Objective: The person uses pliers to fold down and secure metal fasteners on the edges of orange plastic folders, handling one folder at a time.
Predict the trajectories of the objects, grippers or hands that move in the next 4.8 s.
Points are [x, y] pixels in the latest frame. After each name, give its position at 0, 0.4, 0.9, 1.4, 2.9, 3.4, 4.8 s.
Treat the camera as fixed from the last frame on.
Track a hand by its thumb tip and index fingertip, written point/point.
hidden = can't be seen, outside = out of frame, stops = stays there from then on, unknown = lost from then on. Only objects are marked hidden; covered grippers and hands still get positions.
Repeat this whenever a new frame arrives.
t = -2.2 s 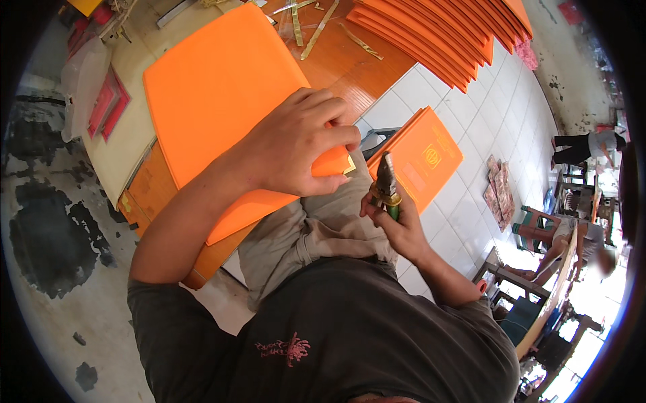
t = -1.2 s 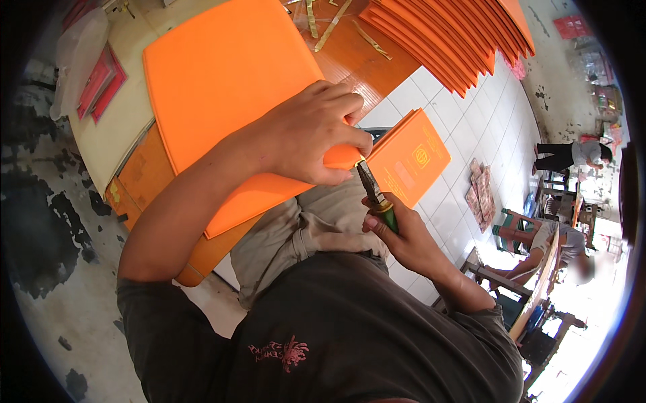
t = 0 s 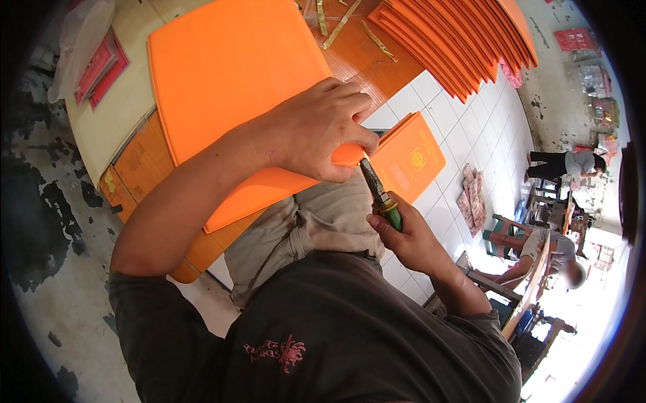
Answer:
orange plastic folder: [242, 103] [244, 102] [244, 94] stops
green-handled pliers: [383, 198] [387, 200] [402, 170] [397, 165] [398, 160] [398, 164] [400, 158]
left hand: [346, 168]/[360, 153] [351, 168]/[363, 145] [356, 168]/[355, 137] [348, 171]/[355, 142] [345, 168]/[355, 141] [348, 167]/[357, 139] [346, 169]/[357, 147]
right hand: [369, 218]/[378, 216] [379, 218]/[376, 207] [399, 183]/[394, 169] [402, 179]/[392, 160] [400, 175]/[400, 160] [403, 178]/[396, 160] [399, 174]/[397, 159]

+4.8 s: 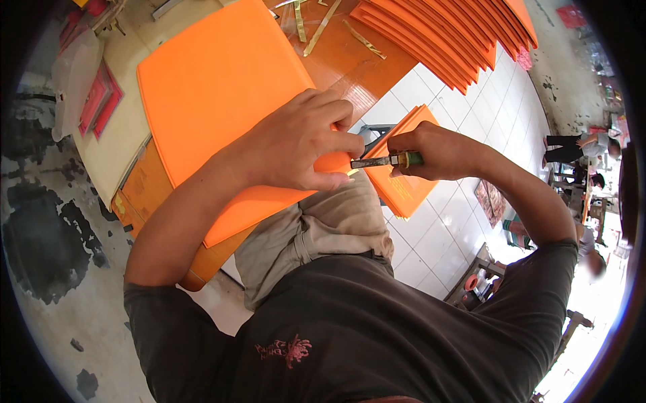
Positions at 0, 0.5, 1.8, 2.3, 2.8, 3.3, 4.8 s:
orange plastic folder: [230, 111] [233, 126] [234, 126] [233, 120] [231, 121] [232, 121] [228, 113]
right hand: [397, 177]/[396, 160] [410, 168]/[395, 152] [403, 168]/[396, 152] [408, 172]/[395, 157] [406, 173]/[395, 156] [407, 173]/[396, 156] [399, 179]/[402, 164]

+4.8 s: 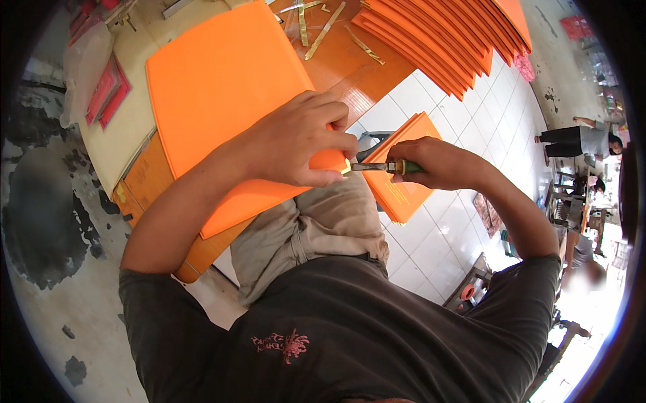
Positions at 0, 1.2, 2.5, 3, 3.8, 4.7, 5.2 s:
orange plastic folder: [232, 111] [217, 141] [238, 159] [233, 160] [232, 168] [228, 168] [235, 165]
green-handled pliers: [395, 167] [330, 200] [387, 157] [390, 159] [409, 151] [344, 164] [408, 147]
gold metal corner fastener: [347, 167] [286, 236] hidden hidden hidden hidden hidden
gold metal corner fastener: hidden [286, 27] [346, 147] [347, 149] hidden hidden [369, 158]
left hand: [331, 176]/[342, 157] [169, 128]/[148, 120] [228, 129]/[214, 93] [334, 170]/[339, 132] [329, 170]/[347, 144] [334, 167]/[346, 143] [336, 170]/[343, 143]
right hand: [395, 182]/[398, 168] [309, 217]/[305, 204] [353, 162]/[362, 140] [359, 163]/[367, 151] [390, 164]/[387, 162] [339, 175]/[346, 160] [384, 152]/[391, 149]

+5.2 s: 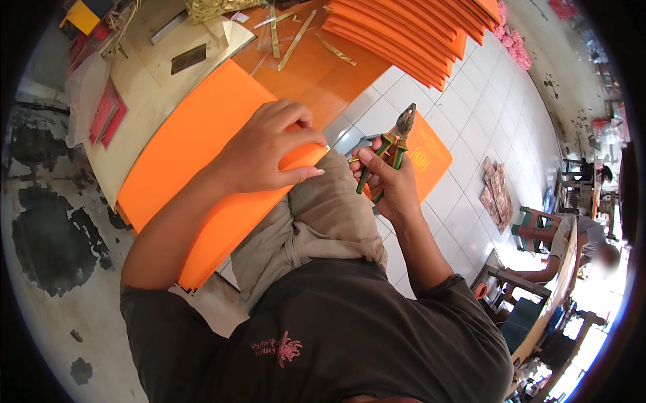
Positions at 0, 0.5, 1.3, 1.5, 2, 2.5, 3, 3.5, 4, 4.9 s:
green-handled pliers: [390, 144] [352, 86] [314, 55] [304, 56] [300, 57] stops
gold metal corner fastener: [352, 159] [308, 114] [283, 89] [278, 85] [285, 97] [308, 113] [330, 149] stops
left hand: [316, 172]/[321, 146] [305, 126]/[303, 119] [281, 93]/[277, 91] [276, 93]/[268, 87] [277, 100]/[274, 93] [293, 118]/[291, 102] [312, 162]/[313, 136] [313, 159]/[313, 131] [314, 161]/[323, 135] [311, 172]/[326, 139]
right hand: [366, 151]/[374, 148] [311, 104]/[323, 97] [305, 63]/[331, 49] [296, 67]/[321, 46] [304, 70]/[312, 49] [316, 112]/[317, 98] [331, 164]/[340, 152] [331, 163]/[341, 151] [334, 161]/[340, 143] [338, 151]/[336, 146]

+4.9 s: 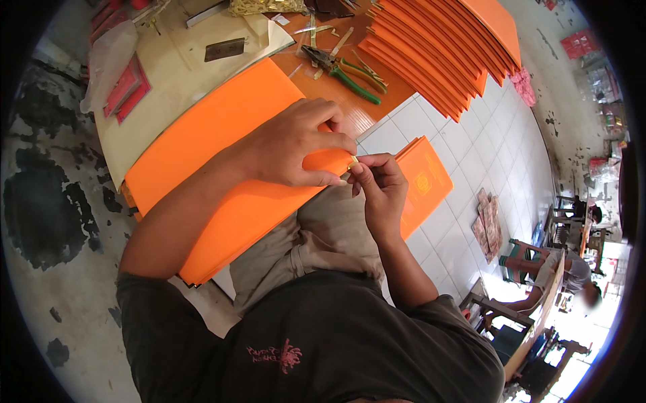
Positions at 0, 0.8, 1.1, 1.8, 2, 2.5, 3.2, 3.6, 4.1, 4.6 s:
green-handled pliers: [337, 68] [337, 68] [337, 68] [337, 68] [337, 69] [387, 83] [384, 191] [379, 188] stops
left hand: [333, 181]/[352, 152] [332, 176]/[354, 147] [329, 169]/[350, 148] [322, 149]/[348, 145] [326, 149]/[348, 146] stops
right hand: [358, 165]/[357, 160] [337, 203]/[357, 153] [319, 215]/[355, 155] [378, 120]/[381, 99] [345, 87]/[353, 66] [409, 82]/[382, 94] [386, 209]/[383, 194] [381, 206]/[381, 178] [380, 206]/[382, 186] [380, 209]/[383, 203]

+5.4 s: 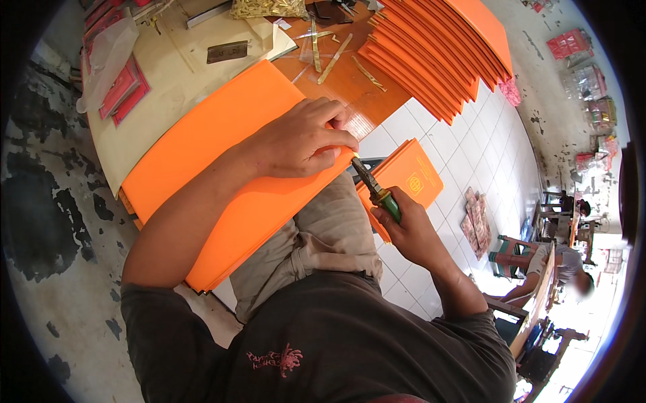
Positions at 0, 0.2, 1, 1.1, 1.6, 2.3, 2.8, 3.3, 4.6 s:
green-handled pliers: [380, 194] [380, 194] [399, 181] [401, 172] [393, 164] [393, 162] [393, 157] [393, 154] [390, 149]
left hand: [330, 151]/[356, 148] [329, 152]/[354, 148] [331, 151]/[353, 146] [331, 152]/[353, 145] [330, 153]/[349, 144] [340, 163]/[346, 143] [342, 168]/[346, 144] stops
right hand: [374, 211]/[384, 204] [375, 209]/[383, 202] [401, 197]/[396, 188] [401, 189]/[396, 179] [404, 176]/[389, 159] [398, 174]/[389, 160] [401, 168]/[392, 157] [400, 167]/[398, 159] [394, 160]/[400, 151]

